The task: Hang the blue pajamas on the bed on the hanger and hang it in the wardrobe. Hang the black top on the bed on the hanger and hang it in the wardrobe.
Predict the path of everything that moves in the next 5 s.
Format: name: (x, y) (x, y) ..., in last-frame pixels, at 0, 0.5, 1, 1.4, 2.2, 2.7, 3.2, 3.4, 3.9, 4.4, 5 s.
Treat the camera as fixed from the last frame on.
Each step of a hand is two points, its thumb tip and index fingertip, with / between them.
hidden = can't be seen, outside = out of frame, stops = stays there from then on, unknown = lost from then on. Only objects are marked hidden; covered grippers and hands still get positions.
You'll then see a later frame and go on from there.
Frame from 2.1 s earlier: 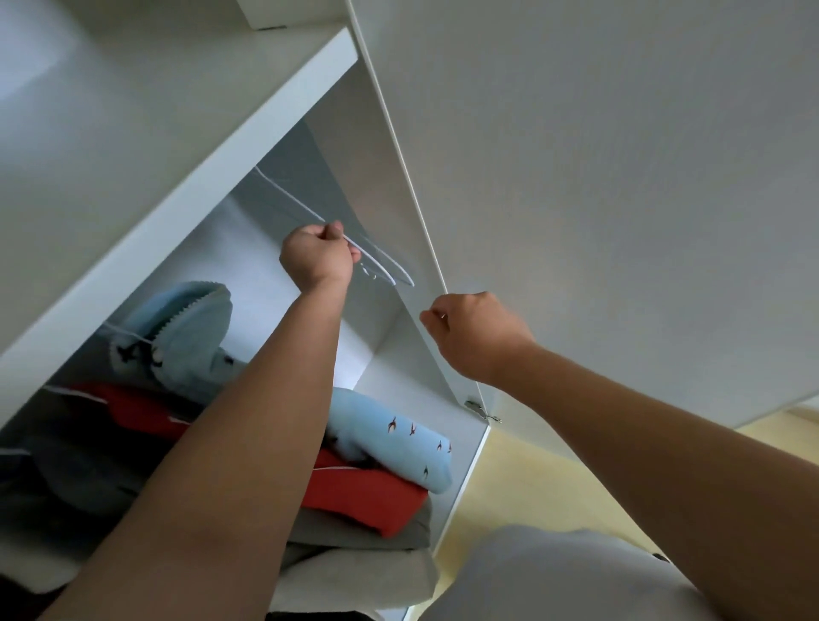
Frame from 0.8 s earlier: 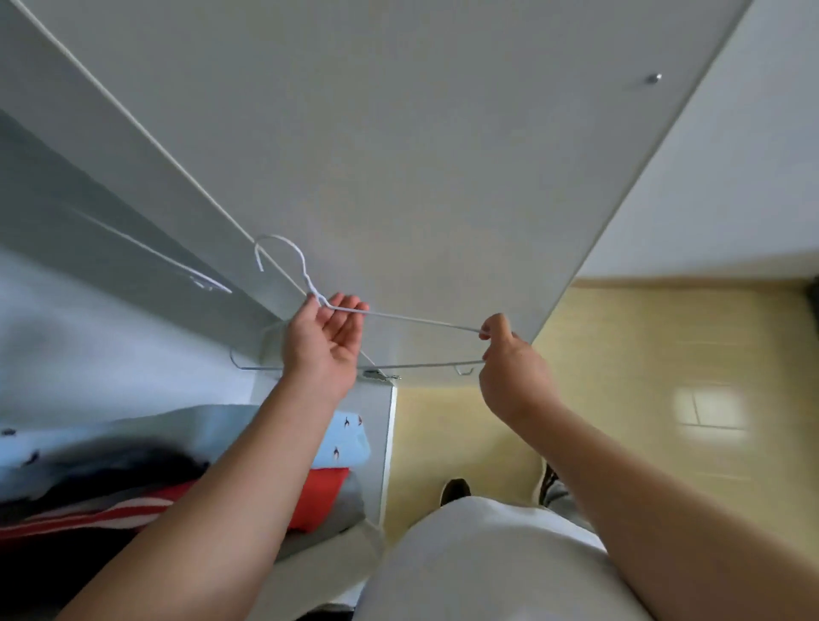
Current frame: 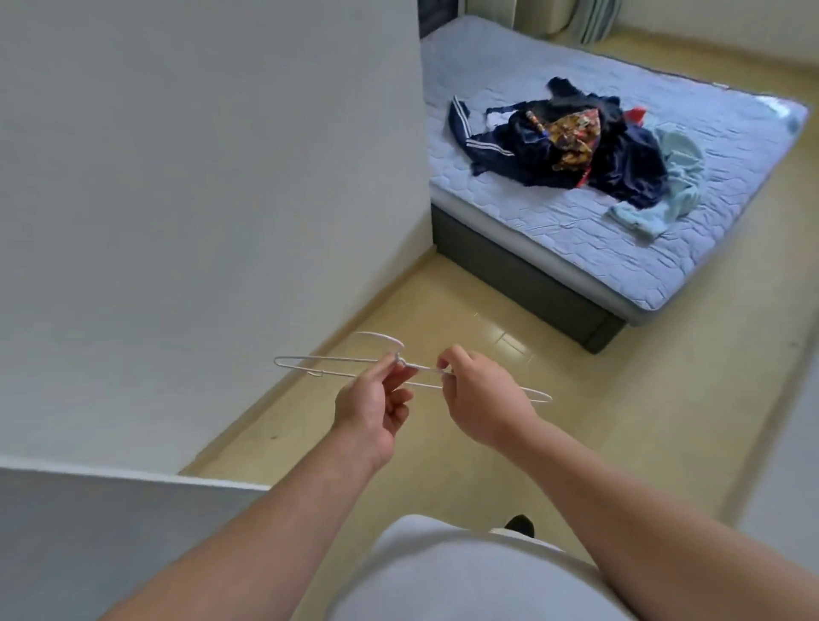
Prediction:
white wire hanger: (409, 373) (628, 225) (790, 126) outside (736, 62) (692, 108) (731, 44) (749, 19) outside outside outside
black top with colorful patterned sleeve: (572, 132) (572, 132) (572, 132) (572, 132) (572, 132) (571, 126) (644, 99) (683, 65) (761, 7) (766, 53) (766, 73)
left hand: (402, 355)/(404, 364) (571, 199)/(578, 201) (752, 115)/(759, 116) outside (638, 121)/(633, 125) (604, 140)/(594, 144) (665, 70)/(650, 67) (714, 15)/(696, 12) outside outside (770, 6)/(761, 46)
right hand: (449, 370)/(442, 365) (665, 226)/(655, 227) (809, 112)/(811, 126) outside (732, 67)/(745, 59) (693, 105)/(698, 111) (726, 47)/(740, 42) (743, 22)/(750, 25) outside outside outside

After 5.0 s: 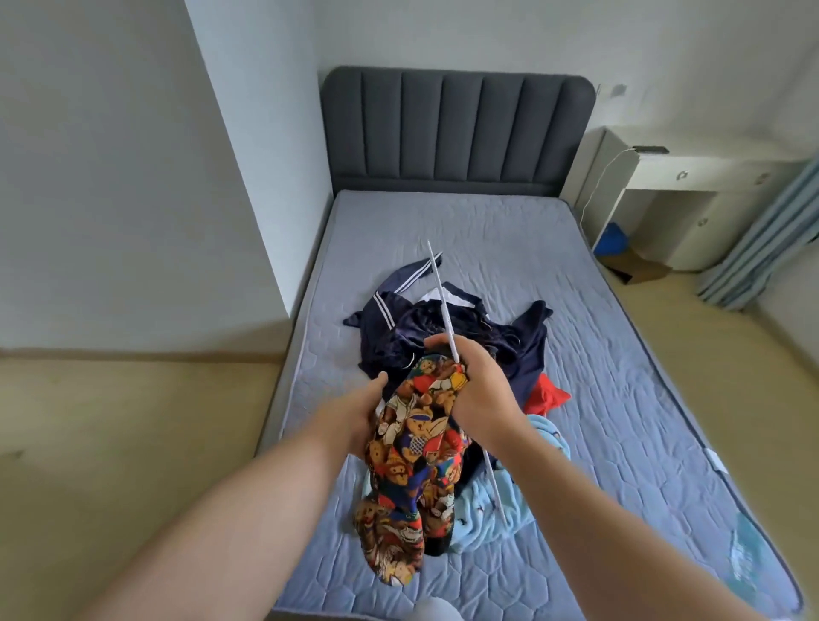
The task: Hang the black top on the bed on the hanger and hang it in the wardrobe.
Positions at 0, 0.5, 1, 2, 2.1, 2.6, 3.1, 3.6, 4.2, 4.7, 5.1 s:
white wire hanger: (456, 356) (466, 385) (481, 367) (451, 345) (449, 324) (461, 333) (532, 368) (533, 341) (489, 320) (428, 288) (413, 251)
black top with colorful patterned sleeve: (416, 455) (422, 459) (393, 400) (386, 435) (394, 432) (422, 434) (437, 439) (429, 427) (384, 457) (362, 475) (361, 473)
left hand: (403, 373)/(409, 414) (381, 380)/(378, 370) (368, 325)/(415, 321) (382, 318)/(392, 330) (376, 319)/(397, 348) (439, 358)/(451, 342) (475, 351)/(488, 341) (431, 298)/(405, 313) (388, 332)/(407, 349) (334, 363)/(343, 380) (310, 386)/(352, 367)
right hand: (465, 396)/(428, 340) (475, 431)/(448, 378) (435, 390)/(450, 319) (427, 330)/(431, 336) (424, 327)/(435, 334) (462, 361)/(478, 350) (487, 334)/(513, 335) (513, 350)/(519, 332) (526, 258)/(493, 297) (481, 270)/(477, 297) (468, 249)/(477, 280)

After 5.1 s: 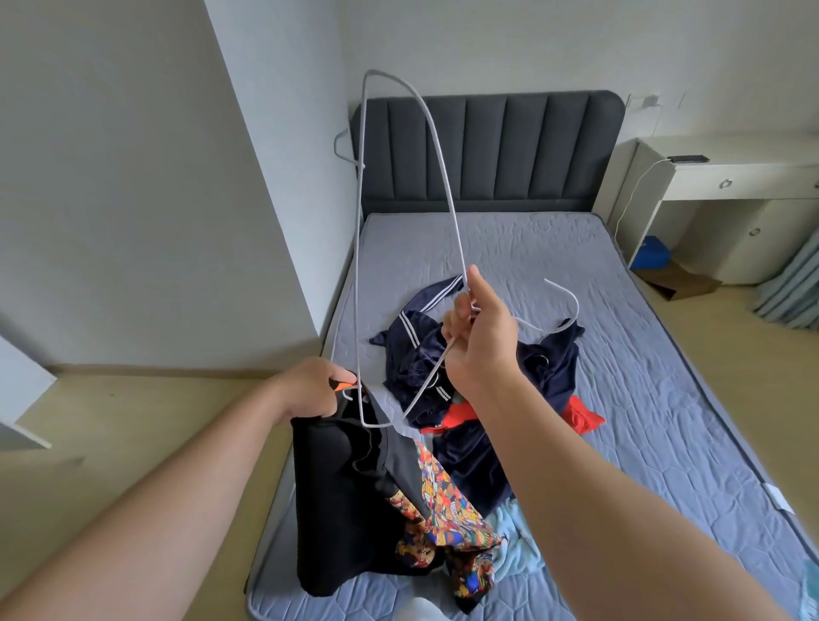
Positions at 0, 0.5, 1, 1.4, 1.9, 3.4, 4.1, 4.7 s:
white wire hanger: (409, 275) (376, 272) (359, 254) (366, 260) (369, 280) (395, 231) (367, 279) (340, 249)
black top with colorful patterned sleeve: (371, 493) (372, 470) (365, 454) (368, 460) (364, 463) (358, 418) (363, 397) (332, 370)
left hand: (317, 405)/(360, 386) (317, 375)/(363, 337) (311, 354)/(349, 317) (312, 360)/(350, 315) (256, 331)/(279, 302) (309, 347)/(349, 293) (253, 296)/(276, 266) (264, 270)/(301, 224)
right hand: (464, 272)/(472, 302) (433, 288)/(439, 296) (425, 274)/(430, 281) (426, 288)/(427, 290) (426, 287)/(439, 317) (435, 282)/(432, 284) (422, 271)/(439, 299) (398, 245)/(393, 296)

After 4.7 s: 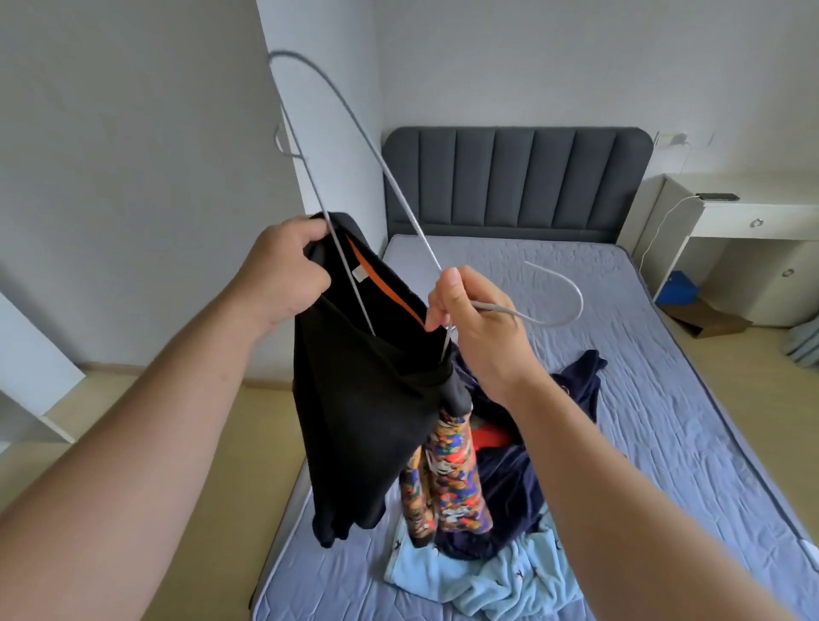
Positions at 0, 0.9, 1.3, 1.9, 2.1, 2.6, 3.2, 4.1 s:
white wire hanger: (390, 269) (386, 265) (399, 268) (435, 310) (439, 316) (472, 350) (468, 342) (401, 350)
black top with colorful patterned sleeve: (371, 384) (360, 395) (402, 421) (417, 419) (415, 418) (431, 430) (471, 454) (434, 450)
left hand: (315, 285)/(354, 244) (282, 276)/(321, 224) (310, 313)/(346, 274) (331, 330)/(366, 314) (316, 326)/(358, 306) (311, 326)/(367, 311) (449, 333)/(430, 357) (390, 346)/(369, 365)
right hand: (446, 268)/(437, 317) (413, 287)/(439, 303) (441, 283)/(451, 317) (494, 271)/(495, 342) (496, 315)/(510, 347) (501, 336)/(520, 351) (474, 303)/(500, 335) (452, 351)/(463, 352)

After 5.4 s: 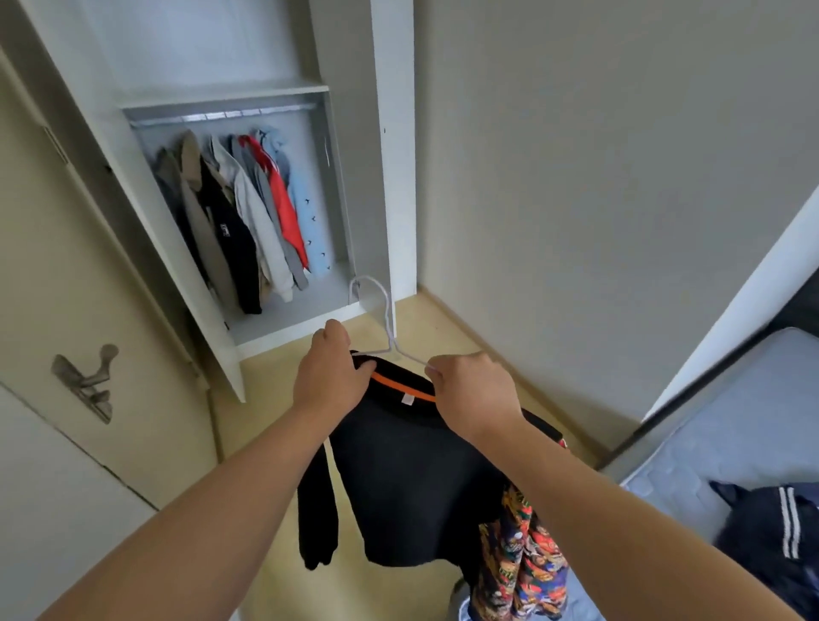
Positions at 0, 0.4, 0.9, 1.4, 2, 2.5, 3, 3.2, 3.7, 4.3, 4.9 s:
white wire hanger: (394, 353) (356, 304) (334, 234) (335, 187) (332, 163) (310, 148) (301, 137) (297, 133) stops
black top with colorful patterned sleeve: (416, 474) (373, 379) (336, 269) (325, 210) (332, 175) (313, 163) (301, 147) (299, 144) (298, 149) (304, 154) (304, 154)
left hand: (373, 360)/(346, 346) (322, 305)/(319, 291) (327, 213)/(333, 214) (329, 165)/(330, 174) (327, 142)/(326, 147) (306, 129)/(307, 136) (295, 116)/(298, 122) (291, 114)/(295, 119) (289, 128)/(286, 130) (330, 134)/(327, 135) (325, 125)/(323, 123)
right hand: (454, 375)/(453, 390) (394, 307)/(391, 316) (354, 234)/(352, 241) (344, 189)/(339, 191) (334, 158)/(333, 156) (315, 145)/(321, 151) (311, 150)/(308, 150) (310, 148)/(305, 146) (310, 155)/(306, 154) (324, 149)/(323, 155) (325, 140)/(331, 141)

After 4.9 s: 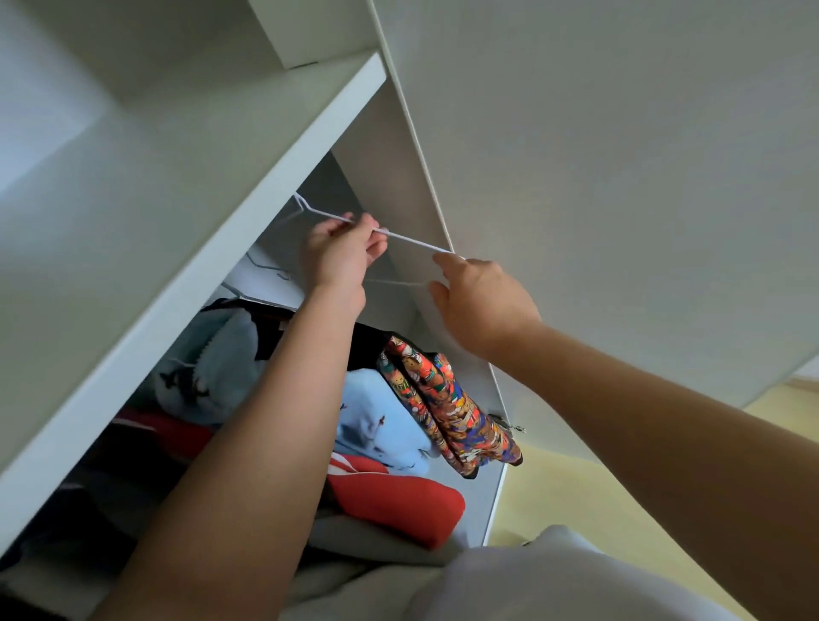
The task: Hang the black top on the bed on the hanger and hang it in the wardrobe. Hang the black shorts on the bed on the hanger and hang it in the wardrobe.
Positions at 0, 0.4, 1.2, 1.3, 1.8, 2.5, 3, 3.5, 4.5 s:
white wire hanger: (346, 243) (509, 264) outside hidden hidden hidden hidden hidden hidden
left hand: (368, 221)/(358, 220) (599, 259)/(599, 263) unknown
right hand: (435, 279)/(440, 265) (702, 328)/(714, 288) unknown

